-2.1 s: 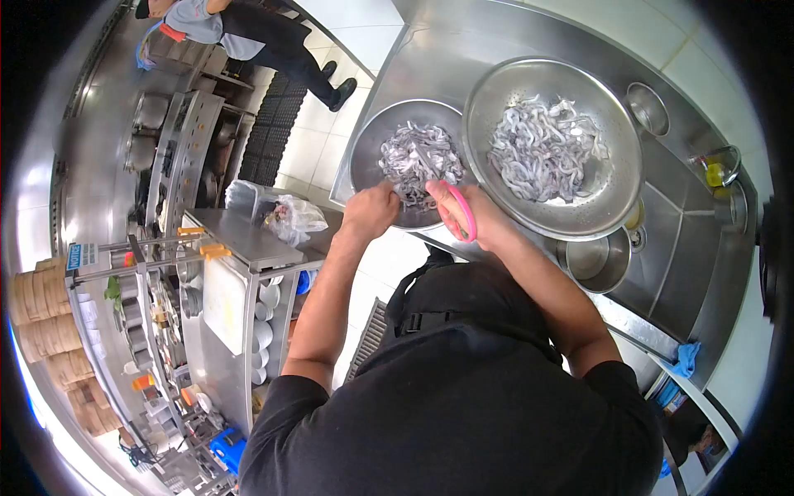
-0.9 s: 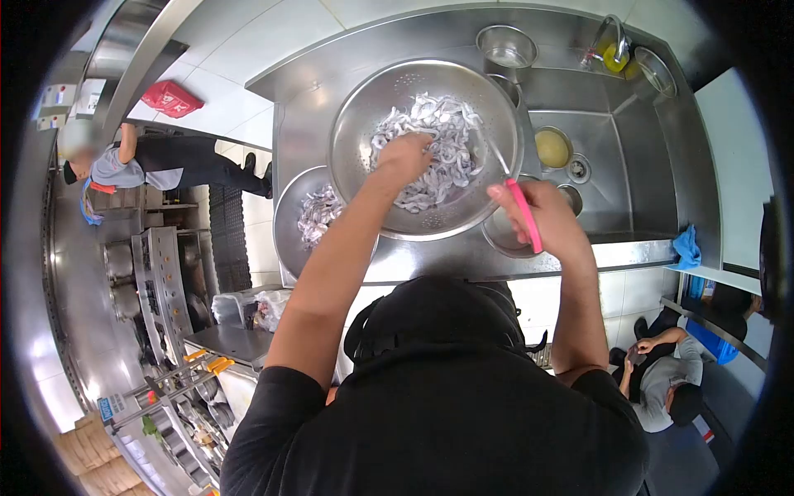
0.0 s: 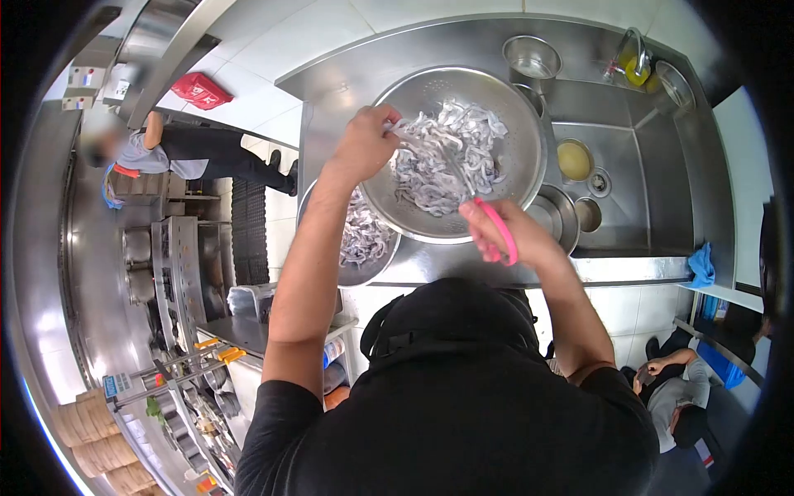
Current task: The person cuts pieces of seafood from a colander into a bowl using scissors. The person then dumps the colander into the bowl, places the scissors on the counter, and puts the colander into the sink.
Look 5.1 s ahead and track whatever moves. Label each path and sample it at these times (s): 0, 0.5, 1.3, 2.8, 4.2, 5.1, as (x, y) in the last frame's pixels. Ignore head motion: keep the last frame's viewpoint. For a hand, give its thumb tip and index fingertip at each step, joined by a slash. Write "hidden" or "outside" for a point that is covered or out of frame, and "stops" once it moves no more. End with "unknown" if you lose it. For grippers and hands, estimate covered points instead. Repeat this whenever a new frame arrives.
pink-handled scissors: (476, 201) (388, 221) (324, 229) (346, 263) (348, 257) (341, 245)
small pale squid piece: (399, 130) (343, 149) (311, 216) (309, 253) (322, 254) (324, 251)
left hand: (391, 132)/(394, 119) (341, 156)/(338, 141) (319, 227)/(328, 217) (318, 263)/(301, 214) (324, 259)/(321, 254) (318, 255)/(318, 244)
right hand: (462, 204)/(479, 240) (389, 212)/(388, 258) (320, 226)/(346, 258) (333, 277)/(369, 282) (339, 278)/(373, 268) (327, 262)/(368, 265)

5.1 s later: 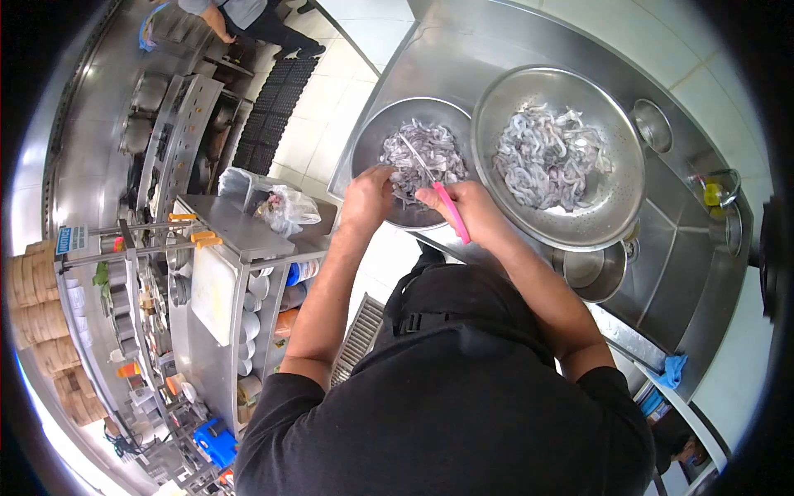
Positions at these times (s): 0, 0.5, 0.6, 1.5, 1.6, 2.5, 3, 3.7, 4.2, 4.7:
pink-handled scissors: (437, 185) (443, 193) (461, 186) (663, 240) (662, 238) (591, 212) (538, 170) (534, 169) (546, 172) (535, 167)
squid piece with purple tentacles: hidden hidden hidden hidden hidden (571, 86) (539, 103) (500, 97) (513, 78) (519, 109)
left hand: (386, 178)/(391, 167) (395, 160)/(391, 138) (403, 142)/(400, 128) (560, 176)/(563, 170) (553, 178)/(555, 170) (570, 99)/(566, 82) (546, 103)/(539, 95) (478, 84)/(488, 78) (507, 64)/(505, 65) (520, 90)/(523, 74)
right hand: (418, 195)/(448, 219) (459, 163)/(441, 219) (479, 155)/(454, 212) (684, 241)/(646, 260) (682, 239)/(645, 260) (609, 206)/(565, 246) (554, 166)/(502, 203) (541, 166)/(506, 202) (554, 168)/(517, 207) (546, 168)/(509, 208)

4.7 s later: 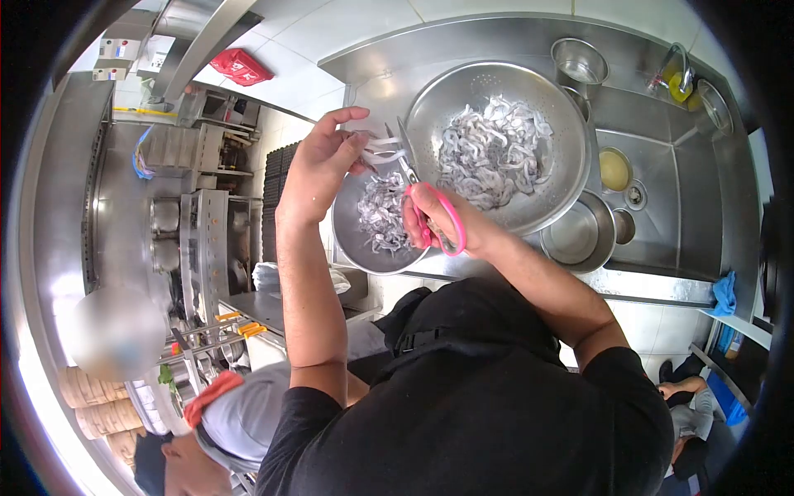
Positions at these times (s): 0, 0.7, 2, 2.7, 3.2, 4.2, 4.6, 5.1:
pink-handled scissors: (417, 186) (394, 198) (384, 238) (386, 236) (382, 232) (379, 239) (380, 234) (528, 184)
squid piece with purple tentacles: (377, 150) (371, 186) (337, 198) (343, 202) (358, 219) (361, 231) (358, 224) hidden
left hand: (364, 137)/(368, 119) (368, 192)/(389, 178) (335, 203)/(336, 200) (341, 206)/(338, 202) (361, 220)/(359, 219) (360, 238)/(359, 233) (364, 229)/(353, 216) (416, 173)/(415, 166)
right hand: (419, 183)/(418, 229) (393, 198)/(407, 237) (368, 247)/(405, 264) (369, 250)/(401, 262) (365, 248)/(399, 253) (367, 254)/(407, 254) (361, 243)/(401, 258) (508, 181)/(525, 219)

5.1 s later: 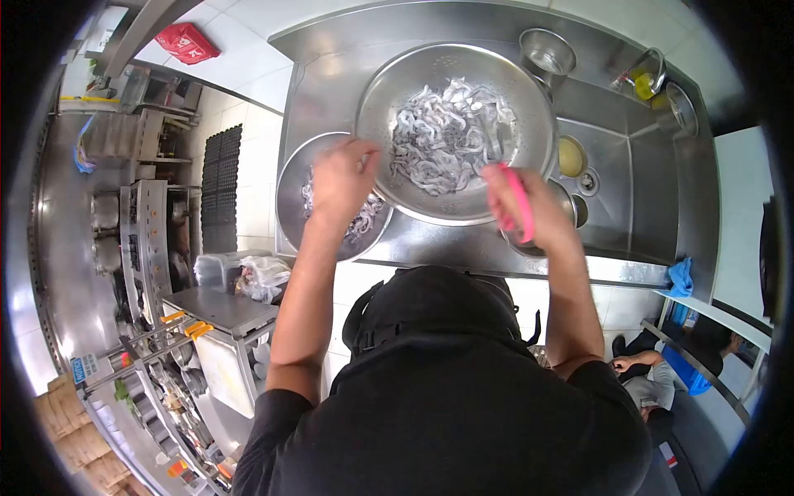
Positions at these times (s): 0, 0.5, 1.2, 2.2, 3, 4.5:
pink-handled scissors: (504, 171) (554, 174) (561, 166) (560, 163) (548, 160) (460, 184)
limp grey squid piece: hidden (434, 154) (445, 103) hidden hidden hidden
squid piece with long tentacles: hidden hidden hidden hidden (457, 127) (403, 87)
left hand: (375, 155)/(374, 148) (425, 175)/(434, 151) (443, 98)/(440, 76) (444, 131)/(459, 121) (452, 137)/(452, 131) (387, 73)/(381, 66)
right hand: (484, 168)/(497, 207) (544, 172)/(542, 210) (549, 162)/(546, 202) (549, 160)/(547, 196) (535, 157)/(533, 191) (456, 182)/(452, 229)

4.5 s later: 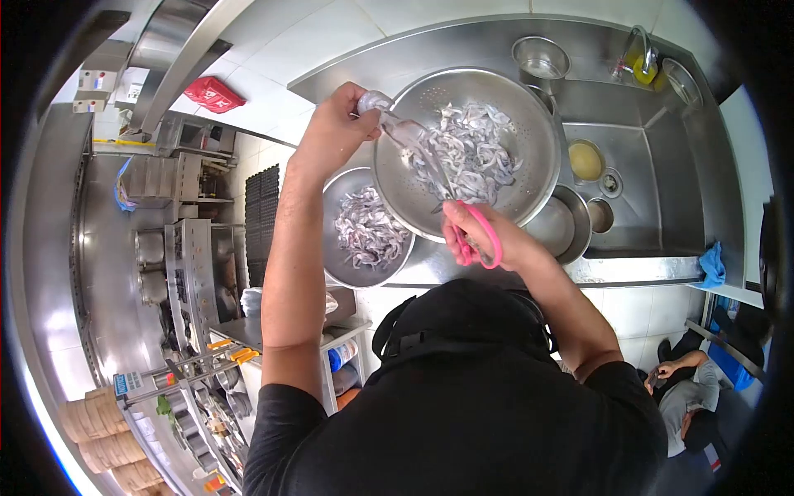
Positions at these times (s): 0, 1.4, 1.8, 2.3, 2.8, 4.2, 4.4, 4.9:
pink-handled scissors: (454, 202) (295, 235) (349, 252) (357, 252) (365, 252) (347, 221) (352, 237) (357, 256)
squid piece with long tentacles: (395, 123) (270, 217) (344, 245) (343, 244) (350, 246) (334, 246) (315, 246) (296, 239)
left hand: (377, 113)/(373, 108) (270, 229)/(259, 203) (335, 252)/(334, 244) (332, 242)/(344, 240) (343, 246)/(350, 251) (343, 246)/(338, 243) (321, 247)/(317, 239) (298, 240)/(295, 232)
right hand: (448, 201)/(454, 244) (281, 237)/(316, 261) (333, 247)/(362, 270) (346, 263)/(374, 271) (353, 265)/(391, 265) (336, 224)/(366, 245) (339, 240)/(371, 260) (347, 255)/(375, 282)

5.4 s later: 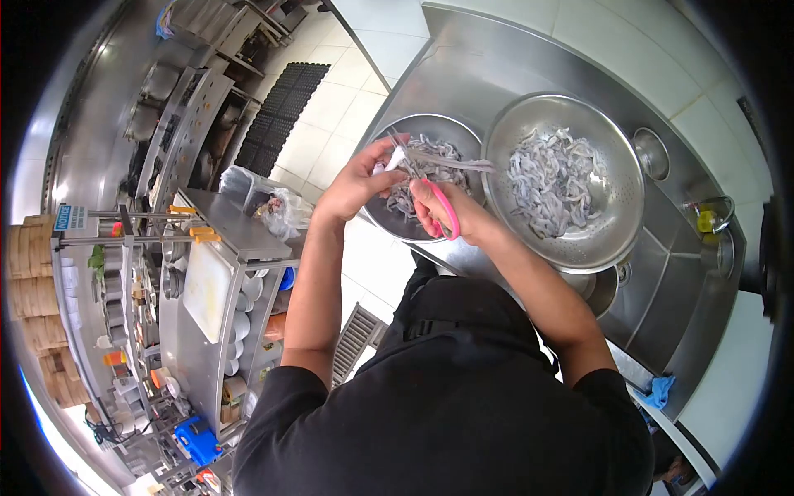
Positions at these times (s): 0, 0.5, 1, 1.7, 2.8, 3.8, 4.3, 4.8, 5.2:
pink-handled scissors: (422, 182) (414, 173) (445, 158) (441, 207) (432, 199) (437, 195) (435, 189) (462, 198) (492, 205)
squid piece with long tentacles: (396, 159) (398, 160) (398, 169) (395, 152) (403, 168) (411, 177) (420, 183) (415, 172) hidden
left hand: (402, 172)/(407, 147) (409, 168)/(415, 171) (403, 182)/(400, 160) (393, 145)/(397, 151) (413, 184)/(425, 183) (418, 189)/(416, 204) (422, 196)/(416, 201) (407, 176)/(408, 161) (432, 160)/(431, 147)
right hand: (415, 180)/(425, 216) (411, 162)/(422, 202) (438, 149)/(445, 190) (428, 207)/(448, 240) (420, 206)/(439, 233) (426, 200)/(454, 228) (430, 185)/(451, 222) (445, 195)/(473, 233) (480, 213)/(502, 241)

